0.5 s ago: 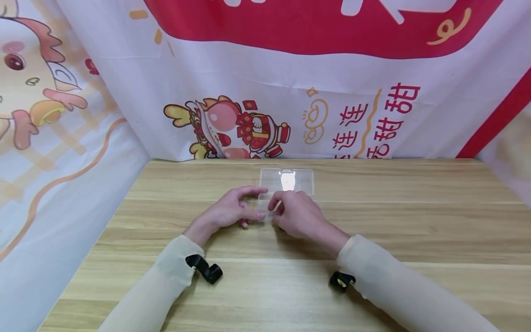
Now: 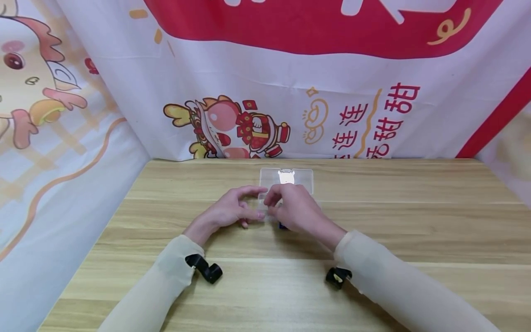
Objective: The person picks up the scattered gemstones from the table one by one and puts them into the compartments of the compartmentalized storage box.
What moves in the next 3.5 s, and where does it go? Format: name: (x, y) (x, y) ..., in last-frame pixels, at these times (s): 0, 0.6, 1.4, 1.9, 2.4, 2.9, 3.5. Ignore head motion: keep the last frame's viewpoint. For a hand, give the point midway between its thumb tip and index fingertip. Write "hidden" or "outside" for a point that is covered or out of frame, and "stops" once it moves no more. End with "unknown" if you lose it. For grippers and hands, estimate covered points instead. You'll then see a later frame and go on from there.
small pale gemstone: hidden hidden hidden (358, 247) hidden hidden (278, 198)
right hand: (263, 209) (267, 206) (330, 232) (349, 251) (352, 251) (326, 222) (274, 200)

